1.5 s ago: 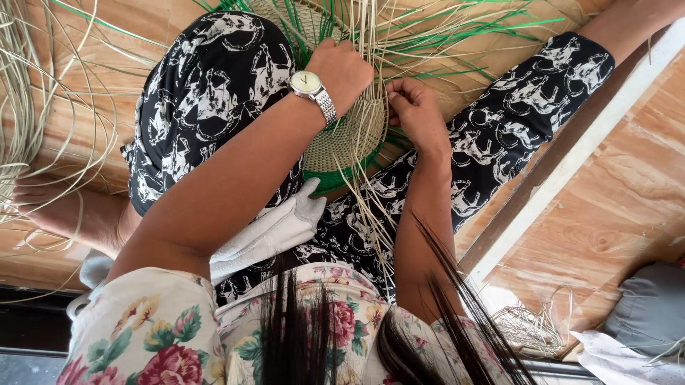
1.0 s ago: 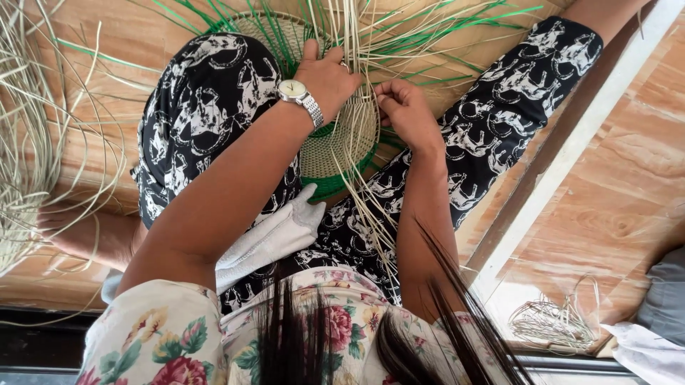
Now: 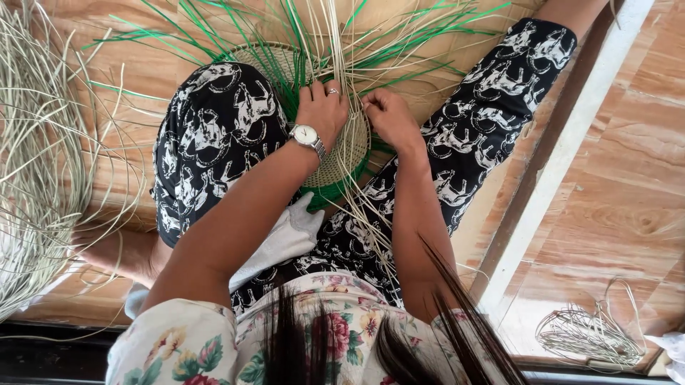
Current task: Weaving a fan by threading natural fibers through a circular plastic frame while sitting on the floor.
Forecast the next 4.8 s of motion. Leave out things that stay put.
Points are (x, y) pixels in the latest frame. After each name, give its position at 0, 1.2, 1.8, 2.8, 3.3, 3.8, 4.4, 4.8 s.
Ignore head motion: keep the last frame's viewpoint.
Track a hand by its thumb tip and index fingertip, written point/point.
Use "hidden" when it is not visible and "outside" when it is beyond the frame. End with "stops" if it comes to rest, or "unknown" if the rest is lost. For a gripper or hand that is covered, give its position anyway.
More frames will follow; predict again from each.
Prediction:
round green and beige woven fan: (312, 126) (320, 127) (318, 127) (311, 130) (310, 126) (313, 117) (298, 116) (305, 115)
left hand: (334, 104)/(336, 105) (324, 137)/(323, 130) (224, 84)/(182, 110) (174, 161)/(183, 152) (182, 165)/(182, 156) (173, 160)/(177, 161) (301, 84)/(321, 84) (326, 86)/(331, 88)
right hand: (368, 102)/(363, 101) (372, 102)/(368, 97) (371, 103)/(370, 108) (373, 106)/(368, 103) (372, 106)/(369, 104) (370, 103)/(363, 100) (363, 99)/(353, 90) (355, 127)/(332, 124)

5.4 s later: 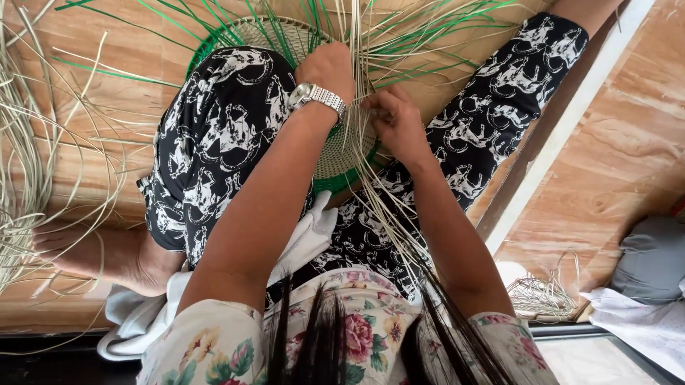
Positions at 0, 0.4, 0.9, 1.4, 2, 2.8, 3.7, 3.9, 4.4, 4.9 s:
round green and beige woven fan: (316, 105) (317, 102) (315, 104) (316, 107) (321, 108) (325, 111) (333, 115) (331, 116) (336, 119) (337, 119)
left hand: (336, 74)/(341, 81) (339, 79)/(339, 76) (336, 83)/(341, 88) (342, 88)/(340, 95) (342, 90)/(340, 100) (336, 100)/(341, 88) (343, 101)/(354, 100) (341, 101)/(344, 98) (344, 98)/(351, 109) (343, 99)/(354, 105)
right hand: (381, 121)/(364, 108) (350, 124)/(356, 93) (344, 129)/(344, 124) (372, 131)/(359, 107) (348, 107)/(358, 95) (362, 97)/(360, 90) (369, 116)/(371, 99) (367, 105)/(368, 98) (370, 95)/(367, 95) (366, 96)/(365, 90)

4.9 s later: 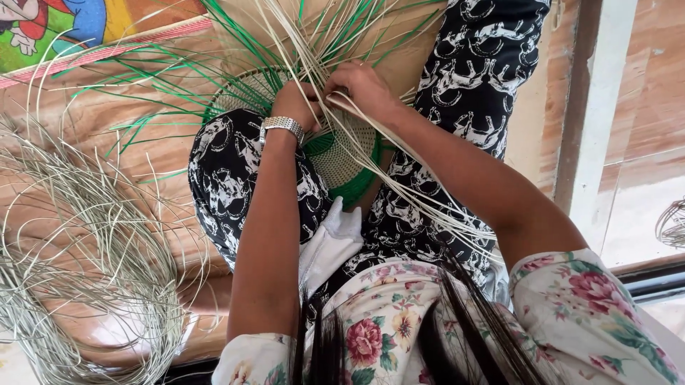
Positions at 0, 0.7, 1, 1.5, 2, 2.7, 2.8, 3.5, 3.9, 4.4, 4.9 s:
left hand: (312, 113)/(324, 113) (326, 105)/(326, 117) (324, 105)/(330, 111) (326, 100)/(325, 101) (309, 88)/(306, 92) (314, 80)/(306, 89) (320, 87)/(324, 84) (315, 102)/(321, 102) (313, 101)/(323, 107) (309, 100)/(317, 102) (316, 95)/(321, 106)
right hand: (332, 99)/(327, 95) (334, 96)/(332, 91) (331, 97)/(330, 91) (337, 101)/(341, 97) (335, 110)/(337, 98) (340, 109)/(339, 107) (339, 102)/(340, 102) (336, 95)/(328, 91) (338, 118)/(332, 123) (316, 68)/(315, 69) (327, 85)/(328, 94)

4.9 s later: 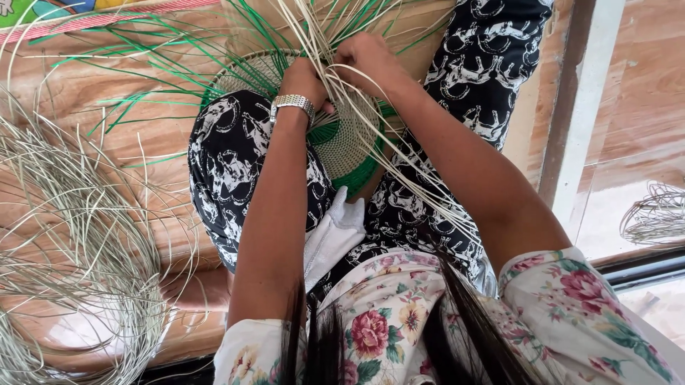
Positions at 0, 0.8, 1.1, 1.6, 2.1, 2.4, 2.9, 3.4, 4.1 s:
right hand: (340, 69)/(341, 79) (348, 98)/(351, 87) (346, 66)/(339, 68) (351, 84)/(341, 79) (348, 81)/(344, 82) (347, 79)/(347, 79) (340, 73)/(347, 70) (351, 82)/(351, 81) (340, 76)/(349, 73)

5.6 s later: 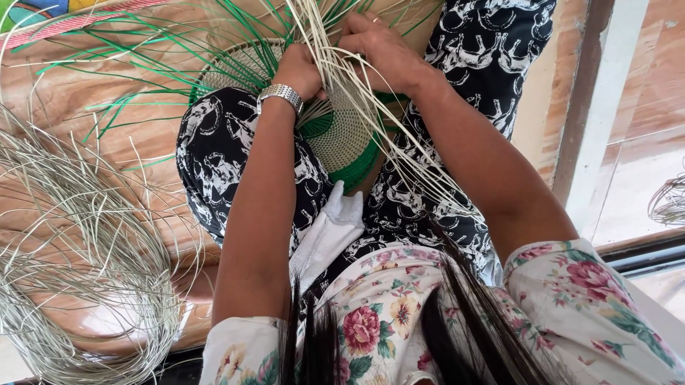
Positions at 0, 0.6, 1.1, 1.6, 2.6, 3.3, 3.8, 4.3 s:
round green and beige woven fan: (312, 112) (314, 112) (315, 112) (316, 113) (316, 113) (306, 118) (306, 122) (300, 131)
left hand: (323, 74)/(320, 75) (327, 69)/(328, 75) (327, 68)/(331, 75) (320, 72)/(332, 77) (324, 74)/(327, 78) (320, 73)/(330, 66) (319, 68)/(320, 75) (303, 42)/(316, 27)
right hand: (340, 68)/(342, 62) (339, 56)/(346, 52) (330, 59)/(341, 57) (351, 49)/(347, 53) (361, 72)/(352, 76) (346, 58)/(326, 52) (336, 38)/(344, 41) (322, 70)/(331, 71)

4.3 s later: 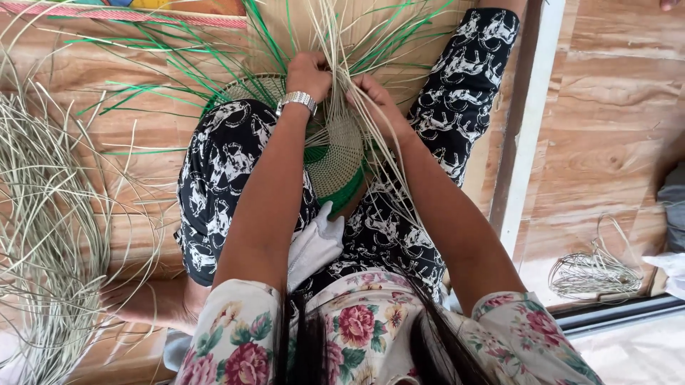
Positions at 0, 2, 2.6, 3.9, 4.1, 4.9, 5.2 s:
round green and beige woven fan: (306, 143) (303, 143) (309, 145) (309, 136) (310, 136) (317, 137) (322, 136)
left hand: (320, 81)/(333, 73) outside (356, 168)/(372, 125) (342, 86)/(350, 92) (345, 83)/(350, 91) (328, 101)/(331, 111) (342, 111)/(342, 114)
right hand: (345, 94)/(350, 97) (381, 239)/(368, 237) (528, 194)/(521, 189) (371, 100)/(362, 101) (353, 108)/(355, 105) (357, 114)/(347, 112) (365, 115)/(359, 115)

